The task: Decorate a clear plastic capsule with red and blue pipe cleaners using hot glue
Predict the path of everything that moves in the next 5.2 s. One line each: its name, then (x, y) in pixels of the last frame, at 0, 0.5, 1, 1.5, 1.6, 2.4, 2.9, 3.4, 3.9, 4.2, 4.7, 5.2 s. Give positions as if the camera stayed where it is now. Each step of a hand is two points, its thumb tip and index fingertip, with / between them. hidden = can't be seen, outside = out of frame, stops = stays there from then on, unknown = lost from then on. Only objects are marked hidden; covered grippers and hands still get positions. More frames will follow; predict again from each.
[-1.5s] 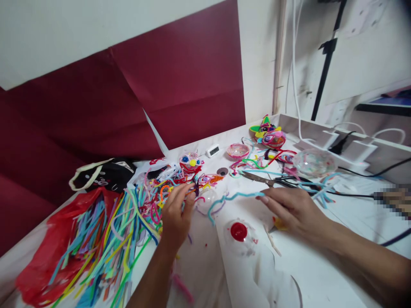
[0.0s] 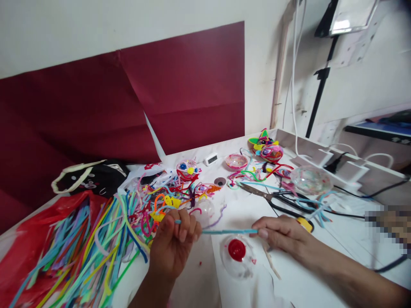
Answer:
light blue pipe cleaner: (222, 232) (225, 234) (224, 224) (223, 218) (223, 216) (218, 203) (222, 195) (224, 195) (225, 199) (232, 196) (248, 225) (246, 232)
left hand: (173, 216)/(176, 237) (166, 214)/(168, 235) (174, 215)/(173, 234) (173, 212)/(176, 227) (173, 212)/(175, 225) (173, 207)/(178, 214) (183, 208)/(185, 210) (180, 207)/(181, 201) (177, 206)/(179, 202) (191, 207)/(191, 197) (239, 230)/(240, 221) (237, 236)/(239, 232)
right hand: (260, 234)/(255, 245) (265, 250)/(254, 251) (265, 221)/(261, 222) (271, 215)/(259, 214) (271, 215)/(262, 215) (283, 219)/(259, 205) (287, 213)/(264, 198) (284, 209)/(265, 198) (286, 213)/(264, 199) (281, 216)/(264, 209) (259, 230)/(251, 228) (256, 233)/(254, 238)

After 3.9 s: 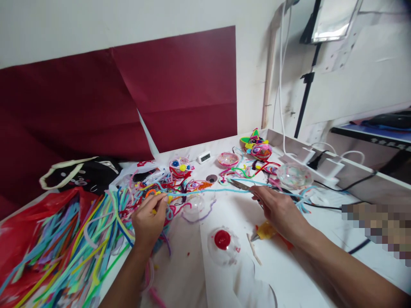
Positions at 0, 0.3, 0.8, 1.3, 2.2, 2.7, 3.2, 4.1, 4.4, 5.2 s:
light blue pipe cleaner: (211, 191) (216, 188) (227, 206) (229, 216) (223, 182) (241, 203) stops
yellow hot glue gun: (270, 232) (270, 232) (270, 232) (270, 232) (270, 232) (287, 224) (293, 217) (304, 201) (340, 182) (305, 215)
left hand: (166, 199)/(168, 195) (179, 200)/(180, 191) (220, 217)/(223, 210) (220, 224)/(223, 221) (199, 188)/(195, 188) (207, 204)/(203, 204) (219, 232)/(219, 218) (255, 216)/(255, 221) (247, 201)/(246, 206) (228, 236)/(228, 217)
right hand: (268, 204)/(248, 192) (262, 206)/(246, 200) (238, 216)/(232, 215) (237, 221)/(236, 226) (246, 200)/(240, 197) (295, 234)/(297, 229) unknown

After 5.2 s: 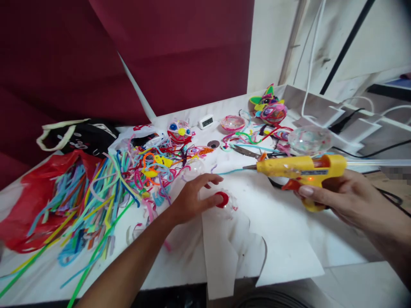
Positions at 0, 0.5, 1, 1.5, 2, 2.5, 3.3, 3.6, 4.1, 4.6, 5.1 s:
light blue pipe cleaner: (243, 169) (243, 169) (243, 169) (243, 169) (243, 169) (243, 169) (243, 169) (243, 169) (243, 169) (243, 169) (213, 176)
yellow hot glue gun: (308, 179) (275, 197) (279, 213) (275, 214) (274, 215) (278, 215) (275, 213) (275, 215) (277, 210) (279, 206) (243, 222)
left hand: (223, 197)/(225, 180) (217, 212)/(222, 190) (218, 208)/(223, 191) stops

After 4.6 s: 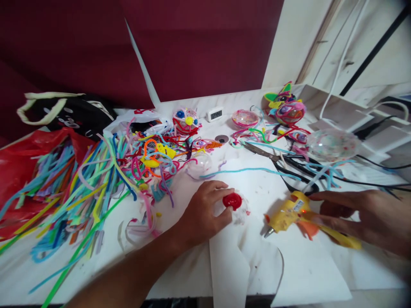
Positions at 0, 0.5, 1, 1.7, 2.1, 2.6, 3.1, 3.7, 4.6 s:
light blue pipe cleaner: (252, 169) (220, 173) (254, 135) (289, 204) (282, 210) (249, 206) (246, 206) (246, 204) (243, 204)
right hand: (319, 216)/(310, 203) (227, 173)/(224, 173) (261, 143)/(254, 140) (272, 205)/(259, 205) (264, 211)/(257, 209) (260, 212)/(256, 212) (257, 213)/(253, 210) (255, 210)/(252, 209) (253, 208)/(246, 207)

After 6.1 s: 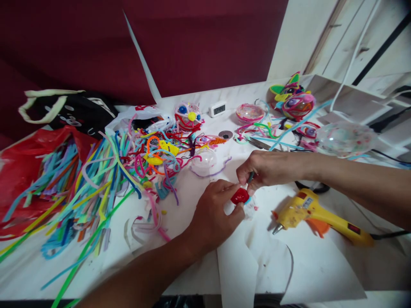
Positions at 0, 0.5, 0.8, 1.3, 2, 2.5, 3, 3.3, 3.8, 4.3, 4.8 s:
light blue pipe cleaner: (283, 136) (281, 143) (308, 167) (316, 180) (297, 161) (316, 184) (314, 183) (314, 182) (308, 181) (310, 176) (298, 166)
clear capsule half with red coil: (241, 201) (240, 201) (240, 202) (239, 215) (238, 214) (237, 217) (241, 219) (242, 218) (238, 216) (237, 212) (236, 213)
left hand: (238, 204)/(249, 193) (237, 205)/(235, 188) (237, 206)/(235, 186) (234, 219)/(238, 193) (233, 217)/(238, 200) (228, 215)/(242, 205) (233, 218)/(249, 212) (233, 216)/(251, 212) (228, 219)/(243, 206) (240, 218)/(240, 194) (240, 217)/(239, 194)
right hand: (249, 192)/(245, 191) (248, 195)/(241, 188) (249, 200)/(237, 192) (251, 211)/(239, 201) (250, 215)/(243, 207) (250, 214)/(245, 205) (251, 213)/(246, 205) (250, 213)/(246, 206) (249, 213)/(247, 205) (248, 211)/(246, 206) (247, 215)/(246, 204)

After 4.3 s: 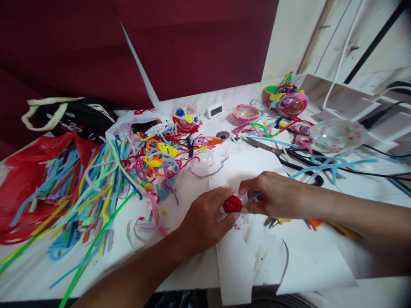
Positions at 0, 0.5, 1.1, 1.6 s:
light blue pipe cleaner: (301, 173) (289, 164) (306, 180) (288, 193)
right hand: (244, 208)/(243, 203) (243, 212)/(243, 202) (243, 212)/(244, 203) (279, 204)/(271, 192)

